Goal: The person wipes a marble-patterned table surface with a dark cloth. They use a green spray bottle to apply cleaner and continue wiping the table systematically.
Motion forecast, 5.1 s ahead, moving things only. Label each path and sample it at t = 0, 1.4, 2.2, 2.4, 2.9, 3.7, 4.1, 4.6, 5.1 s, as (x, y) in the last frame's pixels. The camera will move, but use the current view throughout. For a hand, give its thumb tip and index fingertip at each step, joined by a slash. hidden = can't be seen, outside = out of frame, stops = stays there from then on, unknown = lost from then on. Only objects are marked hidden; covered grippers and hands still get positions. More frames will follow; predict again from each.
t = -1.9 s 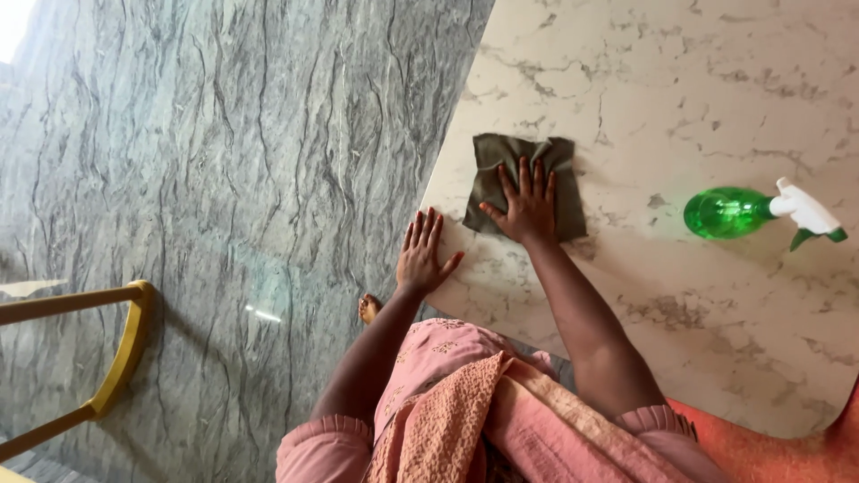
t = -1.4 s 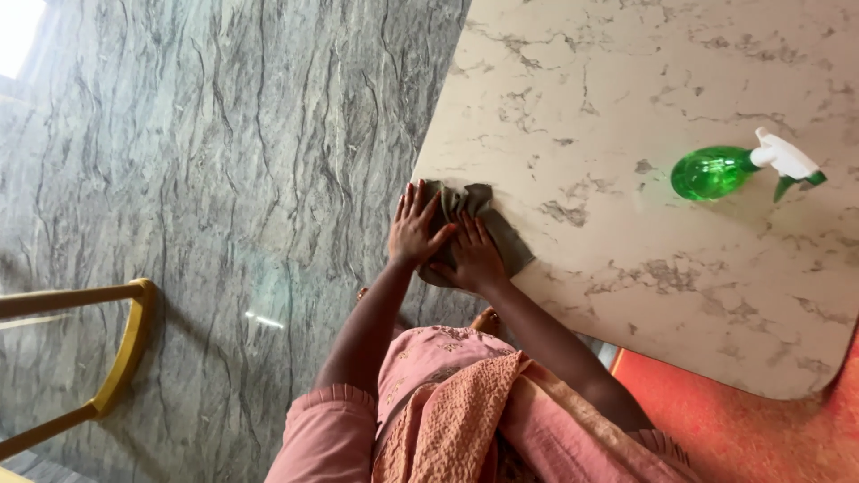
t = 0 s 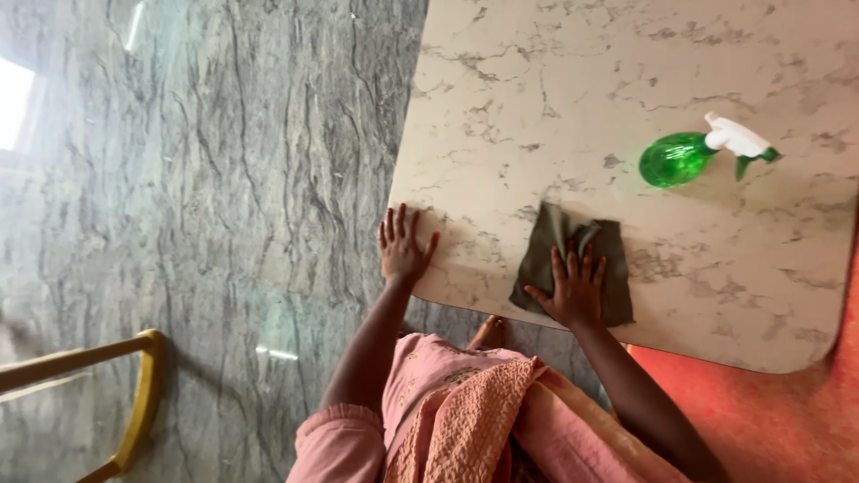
dark olive cleaning cloth: (573, 267) (504, 241) (645, 276) (622, 278) (545, 267) (566, 269) (597, 285) (651, 320) (720, 360)
left hand: (436, 234)/(414, 210) (437, 231)/(411, 199) (473, 245)/(465, 204) (475, 241)/(468, 202) (486, 241)/(481, 203) (506, 241)/(499, 199) (470, 227)/(466, 190) (497, 253)/(456, 226) (603, 319)/(594, 278)
right hand: (528, 290)/(556, 246) (473, 265)/(484, 223) (606, 262)/(648, 250) (579, 270)/(623, 254) (501, 263)/(543, 244) (524, 266)/(558, 249) (555, 283)/(587, 267) (608, 316)/(640, 297) (675, 350)/(710, 333)

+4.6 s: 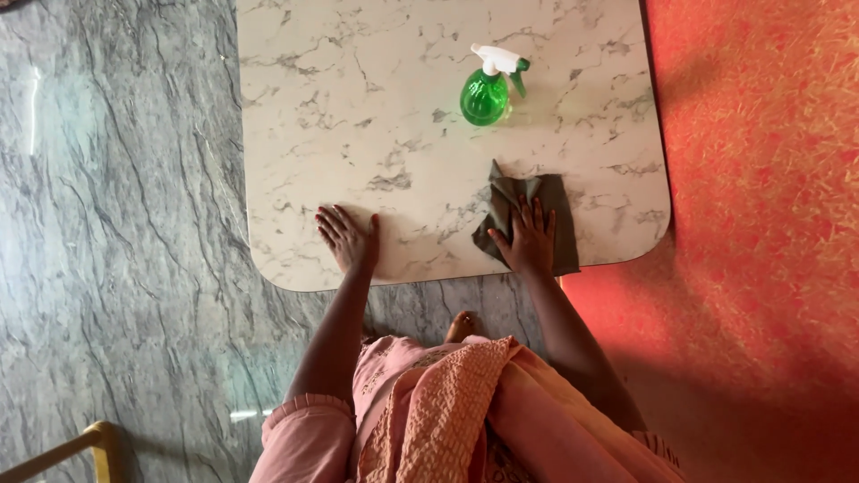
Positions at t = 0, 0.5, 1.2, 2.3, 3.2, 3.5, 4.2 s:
dark olive cleaning cloth: (529, 220) (597, 232) (653, 204) (610, 135) (506, 244) (509, 250) (515, 204)
left hand: (375, 213)/(329, 203) (486, 235)/(466, 202) (492, 223)/(475, 184) (496, 218)/(479, 181) (482, 201)/(459, 170) (482, 207)/(463, 177) (476, 201)/(464, 184)
right hand: (490, 231)/(515, 204) (557, 238)/(583, 211) (613, 214)/(645, 185) (567, 137)/(606, 112) (469, 269)/(490, 225) (470, 273)/(490, 229) (477, 218)/(492, 186)

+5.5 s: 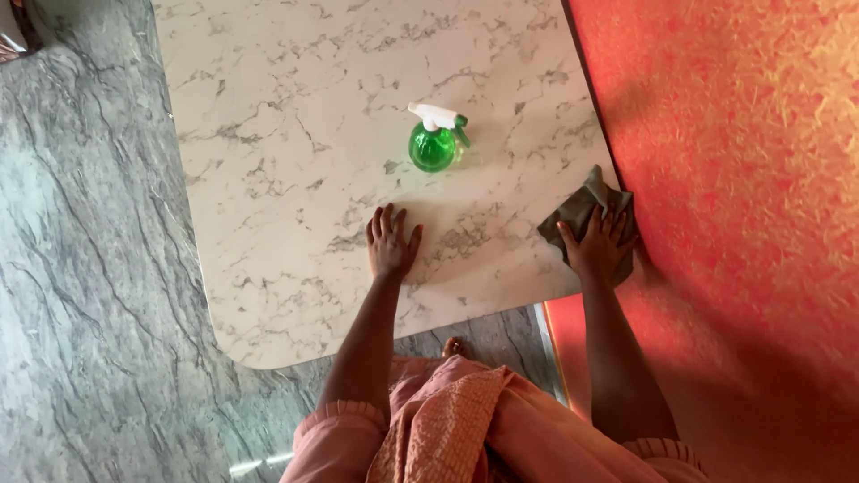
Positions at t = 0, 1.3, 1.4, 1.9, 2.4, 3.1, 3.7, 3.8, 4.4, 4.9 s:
dark olive cleaning cloth: (592, 229) (541, 201) (545, 190) (567, 145) (594, 193) (526, 258) (470, 249) (467, 241) (460, 222) (491, 218)
left hand: (419, 227)/(401, 210) (418, 233)/(398, 214) (420, 232)/(400, 214) (424, 226)/(404, 208) (422, 230)/(403, 212) (422, 225)/(393, 200) (419, 243)/(401, 216) (420, 243)/(400, 216) (414, 240)/(396, 214) (412, 243)/(392, 219)
right hand: (558, 225)/(601, 204) (496, 211)/(528, 171) (500, 198)/(533, 160) (525, 144)/(561, 119) (558, 187)/(596, 164) (488, 275)/(521, 238) (433, 276)/(447, 230) (431, 267)/(445, 222) (425, 247)/(445, 202) (462, 243)/(470, 199)

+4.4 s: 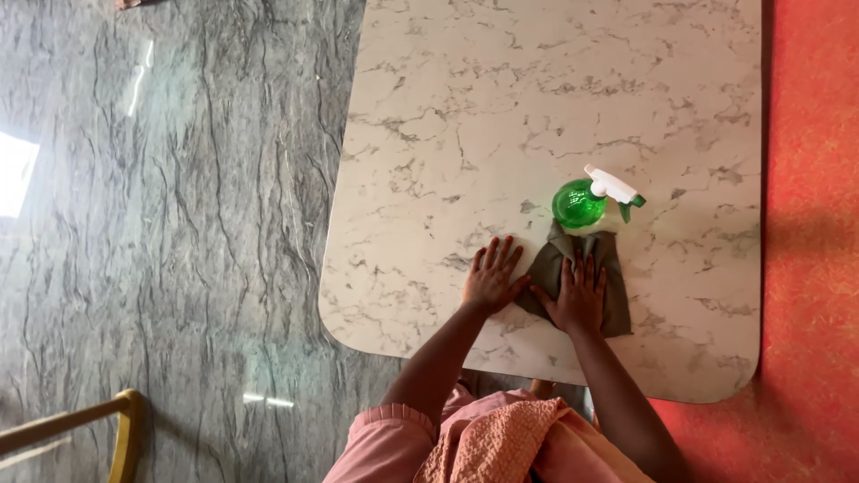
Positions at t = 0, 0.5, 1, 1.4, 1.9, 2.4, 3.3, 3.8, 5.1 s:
dark olive cleaning cloth: (577, 279) (611, 289) (721, 311) (744, 317) (742, 292) (656, 281) (584, 342) (675, 361) (757, 265)
left hand: (526, 278)/(517, 246) (522, 280)/(513, 250) (533, 307)/(513, 280) (532, 314)/(512, 288) (535, 319)/(516, 293) (540, 318)/(520, 291) (545, 331)/(535, 299) (533, 332)/(527, 302) (549, 337)/(522, 315)
right hand: (532, 289)/(568, 254) (570, 300)/(595, 262) (673, 312)/(706, 274) (705, 319)/(745, 288) (697, 291)/(748, 259) (617, 287)/(651, 254) (544, 358)/(567, 319) (629, 367)/(662, 333) (712, 273)/(752, 239)

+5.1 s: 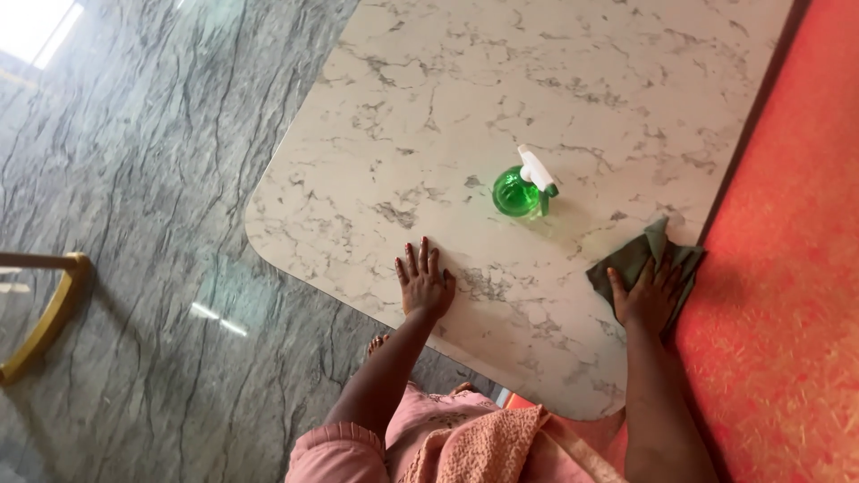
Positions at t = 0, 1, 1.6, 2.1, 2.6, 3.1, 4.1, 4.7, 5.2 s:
dark olive cleaning cloth: (648, 275) (561, 274) (519, 322) (613, 383) (633, 340) (658, 286) (580, 265) (528, 326) (623, 347)
left hand: (445, 273)/(432, 248) (444, 270)/(432, 246) (455, 262)/(442, 238) (457, 272)/(443, 245) (457, 271)/(443, 244) (463, 265)/(448, 238) stops
right hand: (608, 269)/(655, 253) (514, 274)/(551, 245) (477, 334)/(507, 298) (573, 380)/(615, 355) (594, 340)/(639, 318) (617, 282)/(666, 262) (539, 250)/(582, 234) (488, 326)/(518, 295) (583, 342)/(623, 317)

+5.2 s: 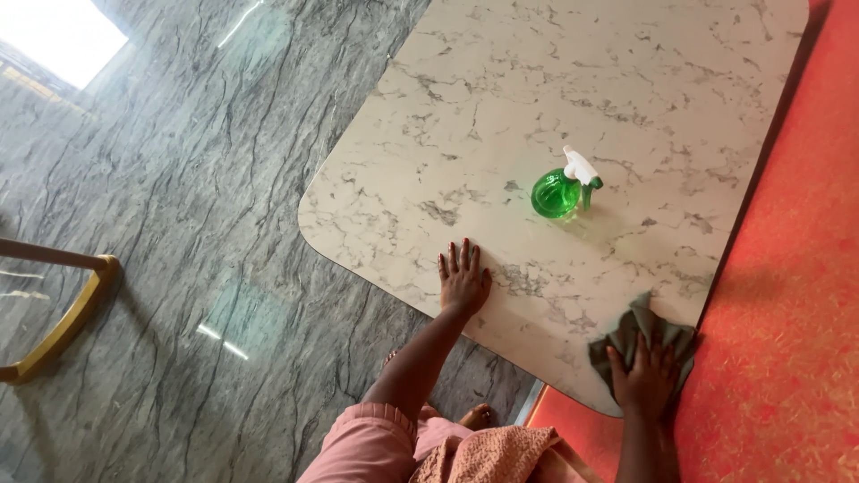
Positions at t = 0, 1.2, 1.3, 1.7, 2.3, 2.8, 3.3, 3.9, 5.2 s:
dark olive cleaning cloth: (644, 352) (592, 266) (568, 270) (535, 293) (524, 303) (518, 305) (511, 292) (435, 239) (366, 181)
left hand: (487, 271)/(474, 245) (488, 260)/(476, 236) (491, 261)/(478, 236) (482, 261)/(481, 243) (522, 299)/(518, 271) (548, 313)/(537, 279) (556, 314)/(548, 273) (474, 253)/(466, 219) (406, 178)/(380, 155)
right hand: (607, 346)/(643, 325) (544, 267)/(581, 236) (521, 277)/(555, 241) (497, 308)/(525, 267) (547, 315)/(558, 291) (574, 313)/(599, 297) (566, 312)/(590, 294) (569, 287)/(596, 268) (563, 263)/(601, 257)

